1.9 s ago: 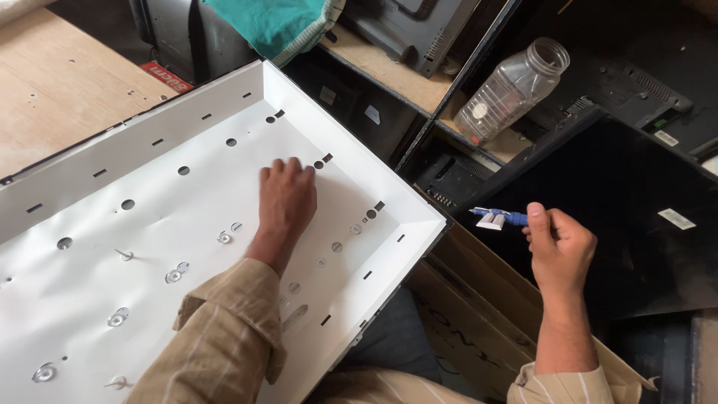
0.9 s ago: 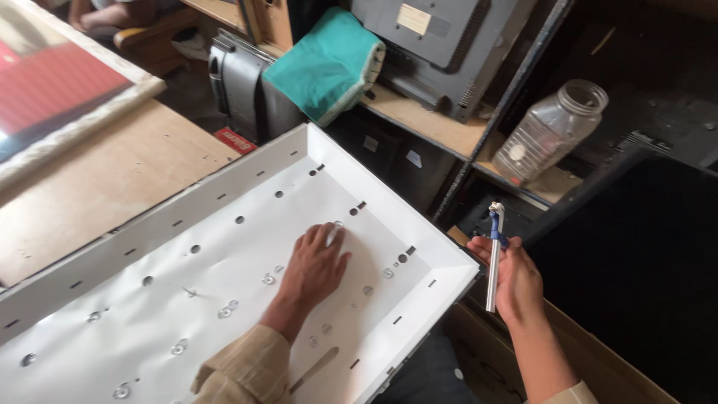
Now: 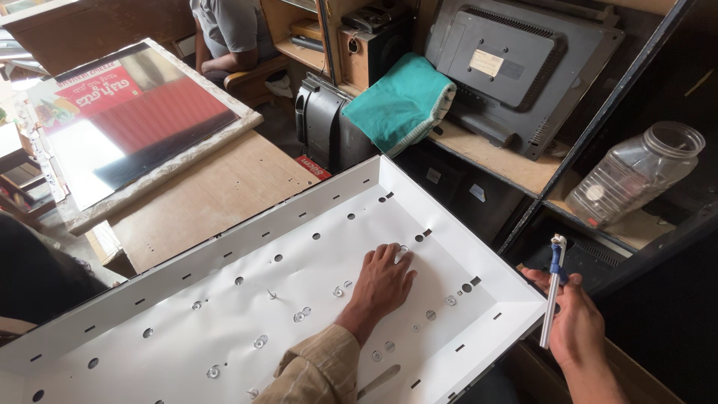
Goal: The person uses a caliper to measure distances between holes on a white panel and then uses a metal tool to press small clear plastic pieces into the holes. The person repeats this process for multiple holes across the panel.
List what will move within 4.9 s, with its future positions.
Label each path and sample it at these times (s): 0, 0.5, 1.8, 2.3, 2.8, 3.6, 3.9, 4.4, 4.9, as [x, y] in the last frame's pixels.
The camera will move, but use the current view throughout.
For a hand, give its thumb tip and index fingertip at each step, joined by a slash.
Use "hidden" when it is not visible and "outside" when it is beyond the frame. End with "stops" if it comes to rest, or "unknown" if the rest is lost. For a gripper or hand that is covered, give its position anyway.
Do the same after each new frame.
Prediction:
blue and white caliper tool: [554, 282] [547, 288] [552, 292] [546, 289] [543, 289] [380, 324] outside outside outside
metal scalpel: [379, 379] [379, 379] [379, 379] [379, 379] [379, 379] [379, 379] outside [416, 332] [448, 268]
left hand: [412, 273]/[407, 256] [397, 255]/[397, 261] [408, 280]/[388, 244] [417, 274]/[409, 243] [415, 269]/[404, 245] [385, 358]/[387, 339] outside outside [413, 356]/[396, 314]
right hand: [581, 269]/[534, 273] [577, 275]/[528, 280] [582, 279]/[529, 283] [575, 278]/[531, 280] [572, 276]/[535, 279] [422, 328]/[405, 318] outside outside [460, 277]/[448, 265]

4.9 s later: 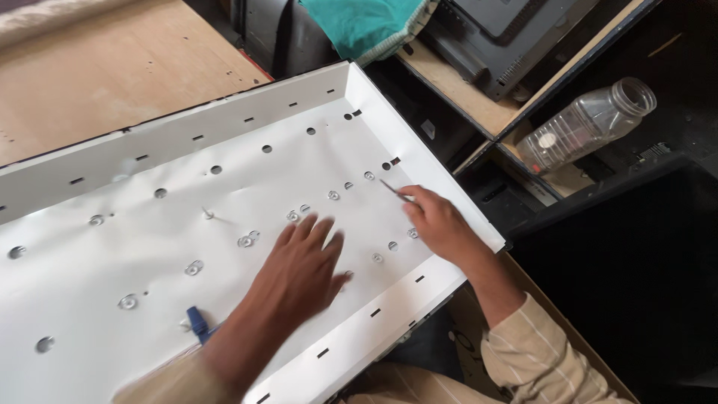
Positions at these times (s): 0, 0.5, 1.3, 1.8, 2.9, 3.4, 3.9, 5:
metal scalpel: [396, 192] [385, 193] [386, 195] [386, 192] [383, 194] [392, 208] [412, 183] [423, 220]
left hand: [345, 280]/[333, 234] [374, 227]/[364, 185] [371, 224]/[363, 182] [375, 220]/[367, 184] [378, 215]/[372, 184] [377, 216]/[373, 184] [378, 214]/[375, 182] [362, 210]/[360, 185]
right hand: [410, 204]/[400, 189] [410, 203]/[383, 182] [408, 198]/[384, 180] [408, 196]/[390, 176] [405, 190]/[390, 177] [398, 198]/[388, 185] [416, 182]/[409, 166] [394, 196]/[385, 185]

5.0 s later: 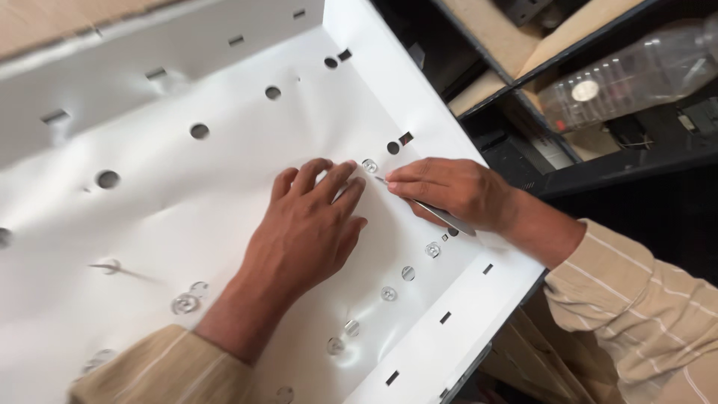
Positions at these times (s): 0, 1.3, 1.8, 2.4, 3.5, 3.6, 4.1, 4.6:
metal scalpel: [429, 208] [427, 180] [439, 176] [466, 115] [429, 142] [422, 129] [410, 160] [387, 153]
right hand: [403, 196]/[392, 183] [392, 174]/[396, 167] [396, 165]/[398, 160] [415, 137]/[414, 127] [466, 156]/[411, 116] [430, 152]/[411, 119] [403, 170]/[403, 158] [397, 157]/[395, 144]

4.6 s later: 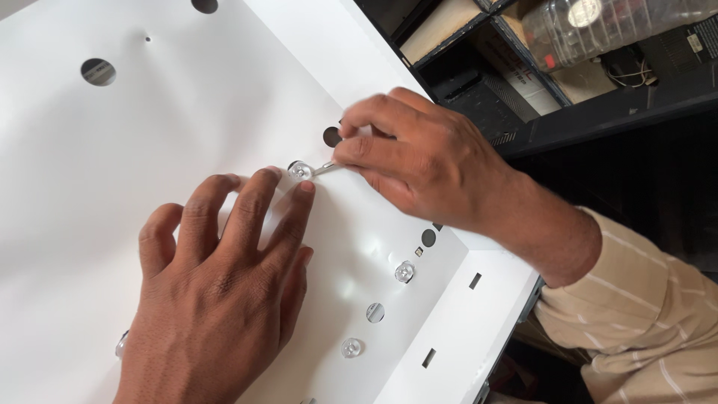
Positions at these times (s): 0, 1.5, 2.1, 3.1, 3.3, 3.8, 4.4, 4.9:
metal scalpel: [330, 167] [334, 103] outside [680, 327] outside [455, 138] [424, 163] [407, 175]
left hand: [299, 263]/[299, 198] [305, 269]/[303, 205] [387, 296]/[393, 275] [357, 296]/[333, 226] [344, 235]/[322, 162] [335, 246]/[303, 196] [285, 205]/[288, 217] [278, 207]/[308, 194]
right hand: [346, 169]/[340, 153] [347, 100]/[353, 94] outside [690, 324]/[690, 282] outside [395, 163]/[386, 143] [371, 174]/[355, 150] [362, 187]/[359, 175]

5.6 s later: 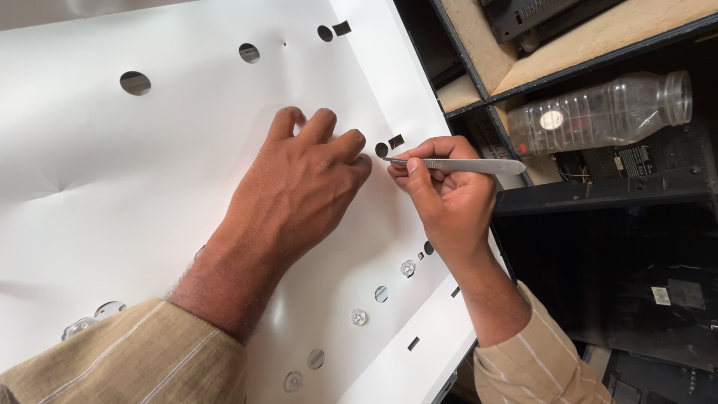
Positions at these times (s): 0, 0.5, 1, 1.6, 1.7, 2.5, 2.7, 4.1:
metal scalpel: [457, 165] [452, 164] [453, 165] [437, 170] [435, 171] [430, 179] [435, 174] [431, 206]
left hand: [353, 174]/[357, 169] [357, 178]/[354, 169] [358, 180]/[345, 178] [336, 164]/[343, 172] [336, 165]/[343, 171] [334, 165]/[343, 168] [334, 165]/[345, 168] [321, 164]/[344, 162]
right hand: [410, 160]/[412, 153] [406, 162]/[410, 154] [405, 159]/[410, 152] [394, 166]/[395, 158] [393, 167]/[395, 159] [388, 173]/[394, 170] [393, 171]/[396, 167] [397, 187]/[391, 181]

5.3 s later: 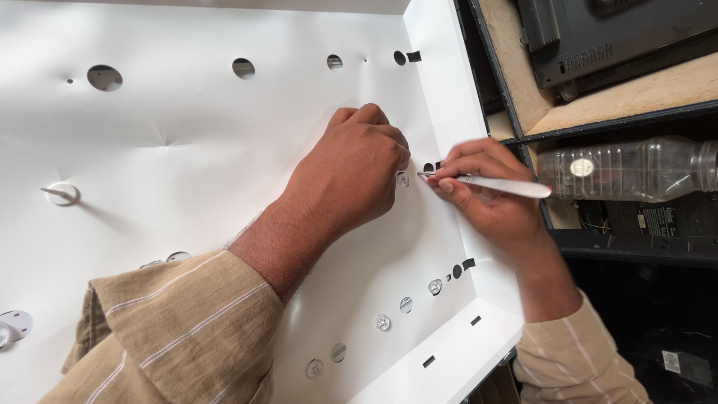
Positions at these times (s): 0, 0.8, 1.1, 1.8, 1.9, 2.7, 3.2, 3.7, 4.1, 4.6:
metal scalpel: [487, 183] [476, 143] [481, 142] [491, 179] [489, 179] [487, 182] [485, 187] [489, 182] [487, 184] [492, 179]
left hand: [377, 164]/[398, 167] [380, 161]/[401, 166] [381, 163]/[403, 169] [412, 195]/[412, 194] [412, 197]/[410, 192] [404, 190]/[417, 184] [404, 191]/[415, 187] [400, 181]/[408, 176] [388, 174]/[406, 171] [389, 171]/[409, 170]
right hand: [439, 184]/[438, 177] [437, 163]/[432, 161] [439, 164]/[436, 161] [445, 178]/[444, 174] [442, 180]/[443, 174] stops

